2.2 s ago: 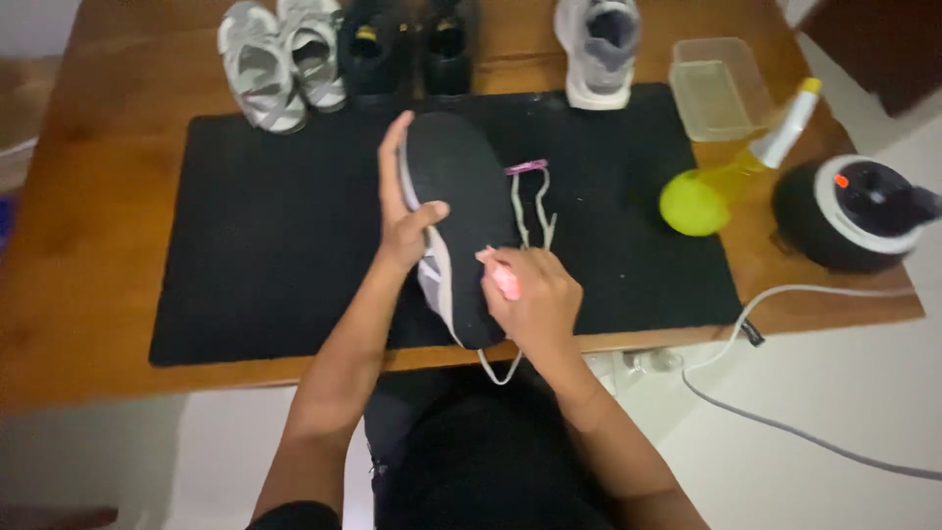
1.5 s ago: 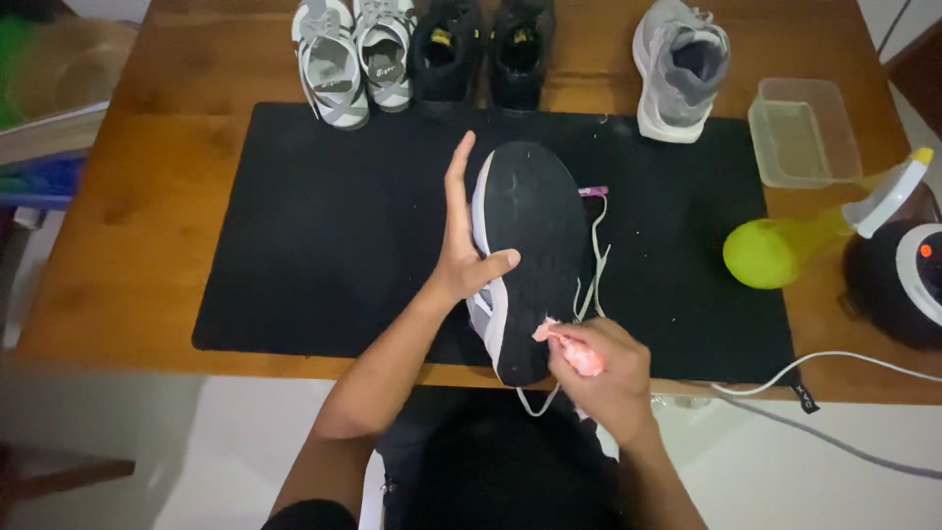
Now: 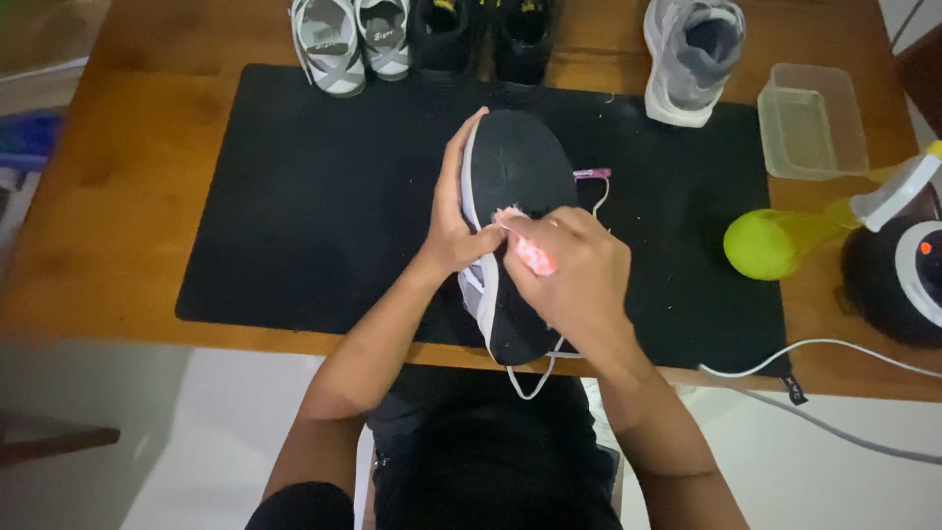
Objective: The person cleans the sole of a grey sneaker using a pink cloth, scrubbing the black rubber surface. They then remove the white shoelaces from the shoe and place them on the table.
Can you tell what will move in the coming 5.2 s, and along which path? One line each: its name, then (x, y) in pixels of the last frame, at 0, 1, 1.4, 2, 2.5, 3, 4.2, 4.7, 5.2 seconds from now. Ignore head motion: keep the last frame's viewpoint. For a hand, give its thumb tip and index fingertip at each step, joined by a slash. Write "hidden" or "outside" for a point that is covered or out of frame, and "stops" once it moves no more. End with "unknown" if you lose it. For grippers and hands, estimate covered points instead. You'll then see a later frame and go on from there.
grey sneaker with black sole: (512, 236) (517, 233) (523, 234) (536, 232) (530, 226) (527, 230) (536, 244) (532, 251) (527, 250)
pink cloth: (528, 249) (532, 289) (540, 338) (565, 331) (555, 368) (580, 274) (583, 361) (600, 297) (598, 292)
left hand: (510, 226)/(472, 112) (497, 212)/(475, 113) (506, 202)/(488, 117) (529, 214)/(498, 121) (514, 202)/(495, 115) (514, 214)/(493, 112) (539, 236)/(533, 154) (541, 243)/(529, 151) (539, 240)/(522, 151)
right hand: (513, 239)/(506, 233) (520, 281)/(521, 276) (533, 319)/(521, 303) (544, 312)/(534, 295) (529, 343)/(534, 350) (552, 249)/(550, 241) (558, 338)/(559, 339) (572, 272)/(570, 263) (572, 265)/(570, 253)

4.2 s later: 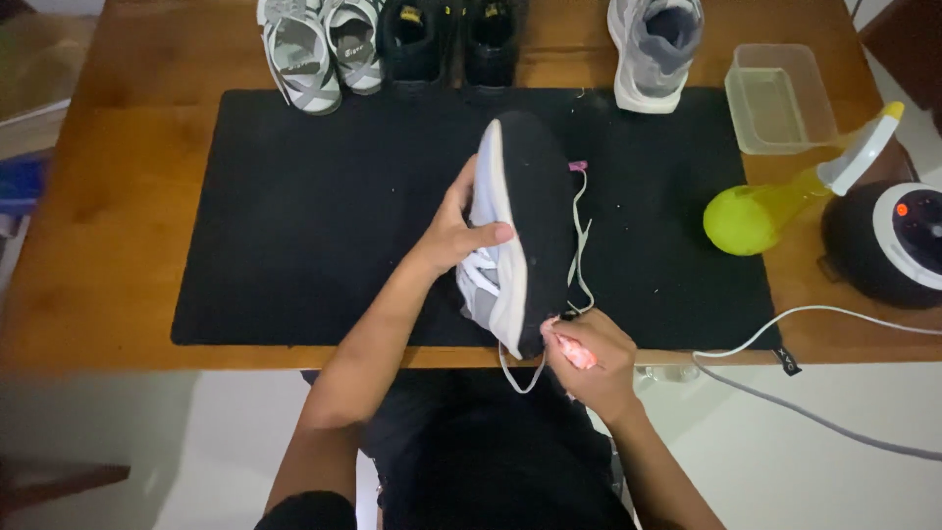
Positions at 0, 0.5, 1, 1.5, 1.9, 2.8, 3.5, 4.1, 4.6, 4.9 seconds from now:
grey sneaker with black sole: (515, 238) (513, 246) (507, 245) (504, 247) (500, 236) (495, 247) (503, 250) (502, 251) (503, 243) (498, 235)
pink cloth: (573, 349) (580, 284) (577, 279) (579, 278) (582, 315) (559, 235) (546, 183) (563, 207) (560, 179) (579, 245)
left hand: (517, 230)/(505, 152) (520, 237)/(500, 150) (517, 234)/(493, 150) (512, 235)/(498, 155) (508, 224)/(489, 155) (509, 238)/(488, 158) (504, 271)/(488, 161) (496, 278)/(486, 166) (498, 260)/(483, 169) (488, 254)/(474, 179)
right hand: (546, 329)/(547, 330) (552, 262)/(549, 254) (550, 255)/(547, 244) (553, 252)/(551, 233) (549, 298)/(549, 302) (517, 216)/(521, 209) (508, 162)/(509, 163) (520, 190)/(526, 186) (518, 161)/(522, 154) (551, 224)/(549, 221)

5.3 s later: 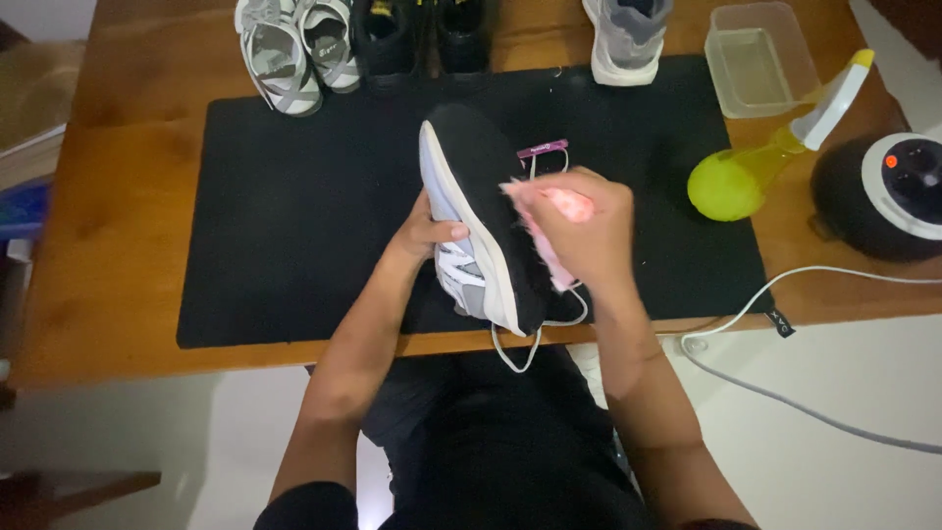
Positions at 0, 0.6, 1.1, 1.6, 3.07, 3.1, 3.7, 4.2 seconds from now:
grey sneaker with black sole: (480, 221) (477, 219) (469, 214) (433, 185) (433, 190) (437, 192) (460, 204) (461, 199)
pink cloth: (559, 211) (571, 293) (572, 295) (516, 268) (641, 196) stops
white shoelace: (518, 353) (518, 353) (518, 353) (518, 353) (556, 273) (565, 272) (625, 171) (537, 173)
left hand: (480, 243)/(465, 168) (472, 242)/(467, 177) (453, 174)/(423, 124) (412, 161)/(405, 138) (395, 149)/(371, 120) (395, 149)/(378, 119) (439, 164)/(425, 125) (438, 163)/(426, 140)
right hand: (521, 196)/(518, 180) (531, 282)/(532, 284) (520, 306)/(538, 260) (477, 265)/(473, 255) (629, 213)/(631, 195) (643, 205)/(644, 185) (772, 6)/(770, 50) (508, 105)/(490, 110)

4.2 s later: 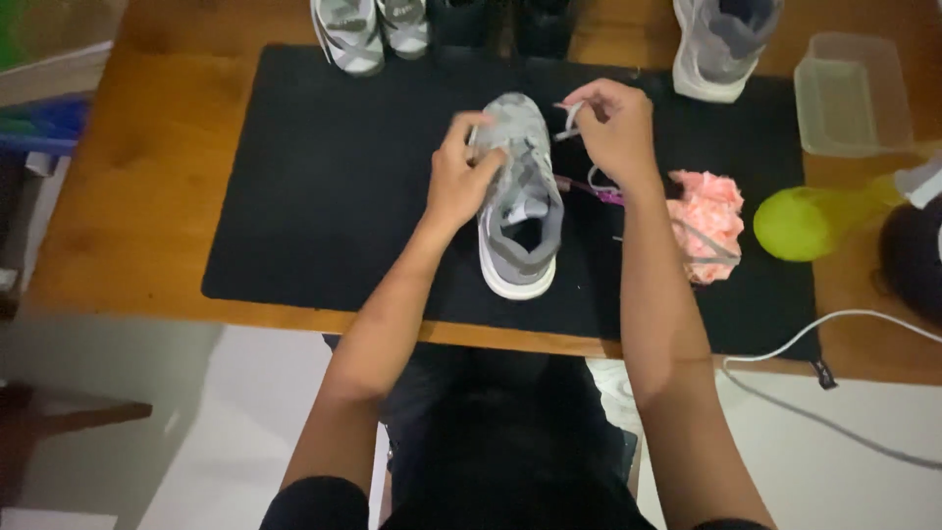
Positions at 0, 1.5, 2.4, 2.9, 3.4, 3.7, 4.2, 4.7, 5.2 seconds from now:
white shoelace: (606, 184) (649, 211) (651, 208) (665, 210) (653, 193) (645, 185) (632, 184) stops
left hand: (500, 155)/(492, 129) (479, 162)/(499, 133) (524, 204)/(503, 203) (520, 167)/(463, 184) (524, 118)/(491, 134) (494, 140)/(492, 146) (497, 146)/(494, 147) (507, 143)/(502, 143) (502, 140)/(504, 137)
right hand: (584, 106)/(564, 107) (520, 148)/(517, 142) (551, 132)/(545, 128) (558, 101)/(557, 100) (550, 110)/(549, 90) (527, 125)/(527, 117) (509, 140)/(513, 143) (516, 145)/(522, 149) (519, 142)/(520, 146)

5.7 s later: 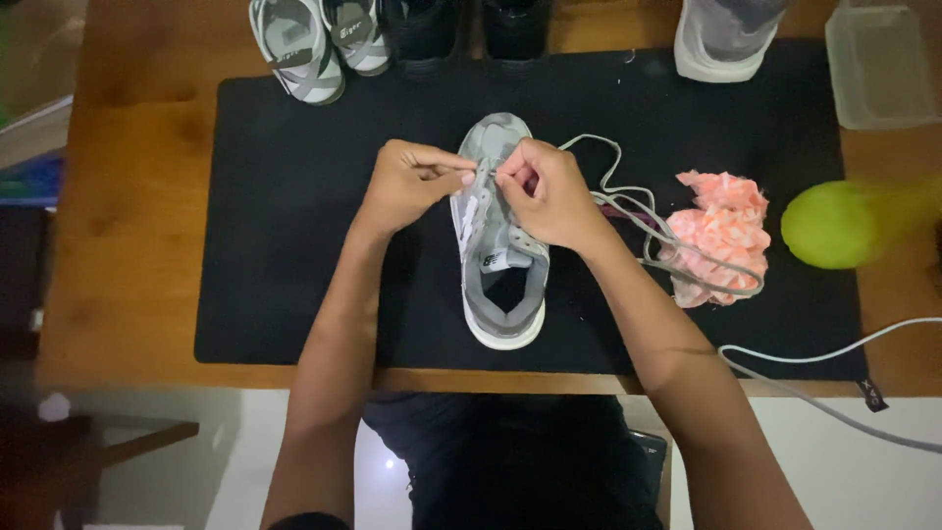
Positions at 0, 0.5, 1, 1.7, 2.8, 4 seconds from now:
left hand: (470, 179)/(474, 160) (482, 186)/(480, 179) (485, 185)/(474, 182) (473, 190)/(475, 184) (463, 189)/(479, 177) (460, 156)/(464, 164)

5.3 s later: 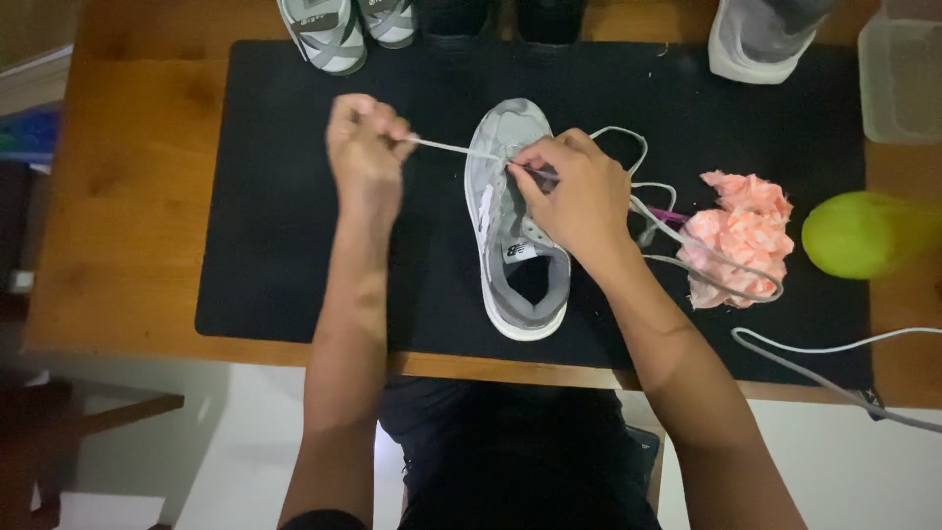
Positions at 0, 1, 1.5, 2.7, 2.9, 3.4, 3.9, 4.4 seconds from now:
grey sneaker with black sole: (515, 221) (513, 220) (506, 226) (501, 233) (503, 234) (503, 230) (492, 241) (487, 228)
white shoelace: (648, 213) (640, 214) (529, 177) (504, 179) (512, 179) (503, 175) (485, 188) (481, 172)
purple toothbrush: (662, 215) (662, 215) (662, 215) (662, 215) (662, 215) (662, 215) (640, 127) hidden
left hand: (378, 110)/(374, 110) (363, 112)/(350, 130) (394, 109)/(437, 134) (293, 104)/(313, 150) (437, 201)/(422, 223) (403, 124)/(406, 146) (358, 110)/(370, 139) (336, 109)/(350, 145)
right hand: (512, 172)/(517, 162) (512, 171)/(518, 167) (509, 175)/(520, 170) (495, 180)/(535, 171) (501, 182)/(541, 171) (502, 181)/(543, 172) (481, 192)/(541, 195) (562, 215)/(563, 192)

